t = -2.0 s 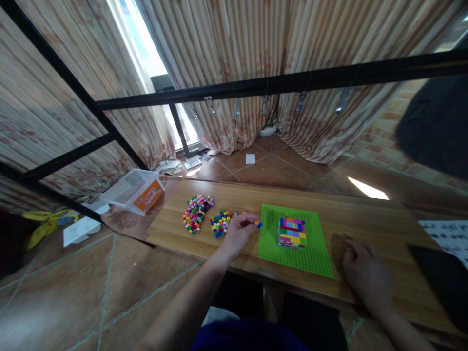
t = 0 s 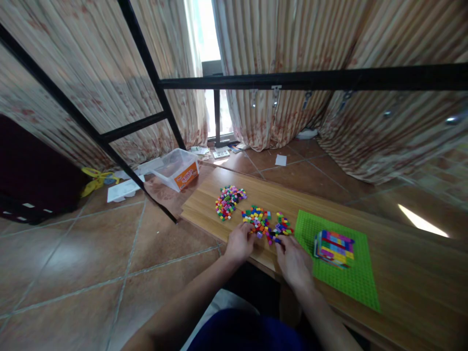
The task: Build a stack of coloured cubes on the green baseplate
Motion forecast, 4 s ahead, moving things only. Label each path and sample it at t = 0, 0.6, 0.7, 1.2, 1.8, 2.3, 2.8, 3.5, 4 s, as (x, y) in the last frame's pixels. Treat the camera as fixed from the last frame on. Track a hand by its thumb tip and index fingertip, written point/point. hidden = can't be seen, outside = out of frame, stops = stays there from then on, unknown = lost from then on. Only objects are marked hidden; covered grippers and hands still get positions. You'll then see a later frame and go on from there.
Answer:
purple brick: hidden (261, 234) (265, 236) (269, 241) (267, 238) hidden hidden hidden hidden
green brick: hidden hidden hidden hidden (252, 210) (271, 225) (299, 232) (325, 226) (328, 229)
left hand: (253, 235)/(256, 233) (251, 238)/(256, 228) (252, 240)/(257, 229) (246, 216)/(248, 210) (254, 210)/(256, 208) (277, 228)/(275, 224) (301, 237)/(303, 234) (323, 227)/(330, 228) (325, 229)/(333, 232)
right hand: (279, 243)/(276, 239) (261, 237)/(260, 234) (265, 240)/(264, 237) (269, 245)/(269, 241) (269, 247)/(267, 240) (304, 270)/(298, 262) (382, 294)/(375, 286) (390, 284)/(383, 278) (391, 283)/(382, 278)

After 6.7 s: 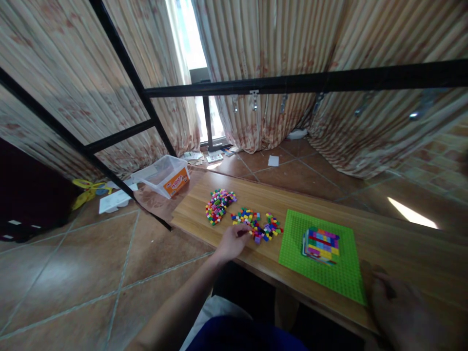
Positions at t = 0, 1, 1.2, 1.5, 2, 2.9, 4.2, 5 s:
left hand: (250, 237)/(255, 236) (318, 234)/(325, 236) (332, 236)/(337, 238) (337, 240)/(340, 243) (336, 241)/(340, 244) (336, 238)/(336, 239) (334, 237)/(337, 236) (297, 229)/(298, 227)
right hand: (377, 280)/(373, 276) (377, 277)/(371, 271) (376, 277)/(369, 271) (377, 276)/(369, 271) (377, 277)/(369, 271) (341, 234)/(336, 232) (338, 235)/(333, 234) (377, 274)/(365, 271)

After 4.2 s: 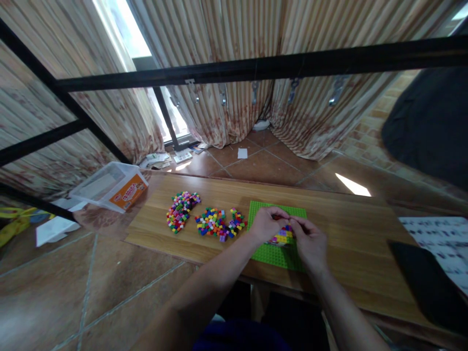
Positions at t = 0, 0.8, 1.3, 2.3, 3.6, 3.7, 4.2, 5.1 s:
yellow brick: hidden hidden hidden hidden (298, 235) (296, 229) (289, 224) hidden
left hand: (289, 222)/(290, 221) (254, 223)/(256, 220) (217, 242)/(219, 239) (216, 218)/(220, 221) (275, 229)/(273, 227) (272, 224)/(268, 216) (283, 225)/(278, 212) (287, 223)/(281, 214)
right hand: (290, 220)/(288, 219) (322, 249)/(315, 247) (320, 266)/(317, 264) (254, 289)/(253, 283) (301, 240)/(297, 237) (299, 232)/(295, 230) (293, 227)/(290, 225) (291, 221)/(292, 220)

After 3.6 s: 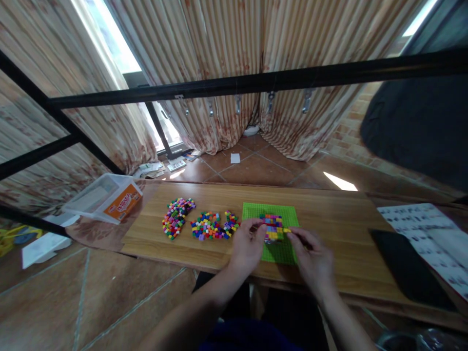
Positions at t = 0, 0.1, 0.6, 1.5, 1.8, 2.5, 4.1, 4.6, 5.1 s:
yellow brick: (287, 231) (285, 225) (279, 221) hidden hidden (279, 222) stops
light pink brick: hidden hidden hidden hidden hidden hidden (200, 237) (224, 241) (273, 221)
left hand: (266, 227)/(265, 226) (264, 223)/(260, 215) (275, 224)/(269, 212) (277, 221)/(272, 213) (278, 221)/(272, 213) (257, 220)/(254, 215) (203, 238)/(203, 237) (227, 242)/(227, 239) (272, 225)/(277, 220)
right hand: (289, 235)/(286, 233) (288, 227)/(285, 226) (282, 224)/(281, 223) (280, 219)/(282, 217) (279, 219)/(282, 218) (297, 232)/(294, 235) unknown

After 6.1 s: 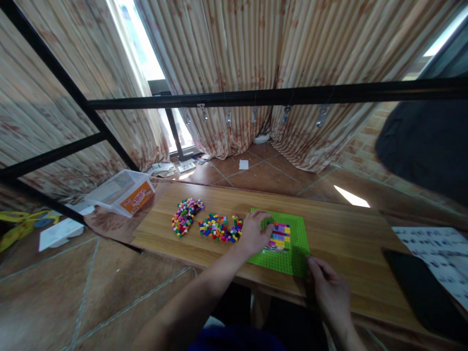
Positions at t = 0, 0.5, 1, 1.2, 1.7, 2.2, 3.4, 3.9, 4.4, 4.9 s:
left hand: (272, 226)/(275, 219) (276, 230)/(277, 219) (272, 230)/(275, 221) (272, 231)/(275, 223) (262, 233)/(264, 224) (215, 238)/(212, 224) (253, 240)/(253, 225) (242, 228)/(243, 228) (227, 225)/(229, 221) (213, 220)/(218, 216)
right hand: (308, 259)/(305, 259) (291, 231)/(290, 228) (281, 224)/(283, 222) (280, 224)/(282, 224) (289, 224)/(288, 226) (326, 257)/(324, 258) (318, 258)/(318, 260) (317, 258)/(319, 263) stops

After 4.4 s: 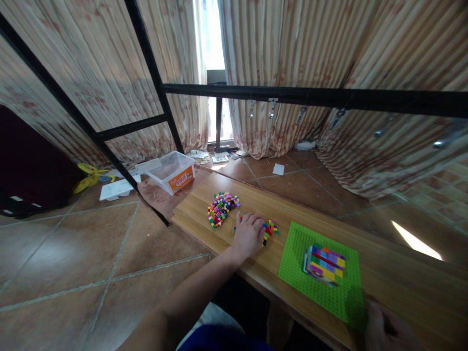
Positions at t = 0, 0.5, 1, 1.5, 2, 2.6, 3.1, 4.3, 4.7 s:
dark blue brick: hidden (248, 216) (249, 216) (250, 216) (252, 214) (300, 243) (304, 244) (240, 246) (245, 242)
left hand: (264, 229)/(266, 226) (248, 219)/(252, 217) (247, 220)/(250, 216) (248, 219)/(251, 215) (249, 214)/(255, 211) (297, 248)/(306, 240) (299, 247)/(311, 242) (239, 250)/(244, 245) (244, 250)/(247, 234)
right hand: (370, 306)/(366, 310) (370, 306)/(367, 311) (369, 306)/(367, 308) (368, 305)/(365, 306) (368, 304)/(364, 305) (368, 302)/(360, 299) (367, 302)/(360, 299) (346, 299)/(341, 292) (274, 240)/(268, 236)

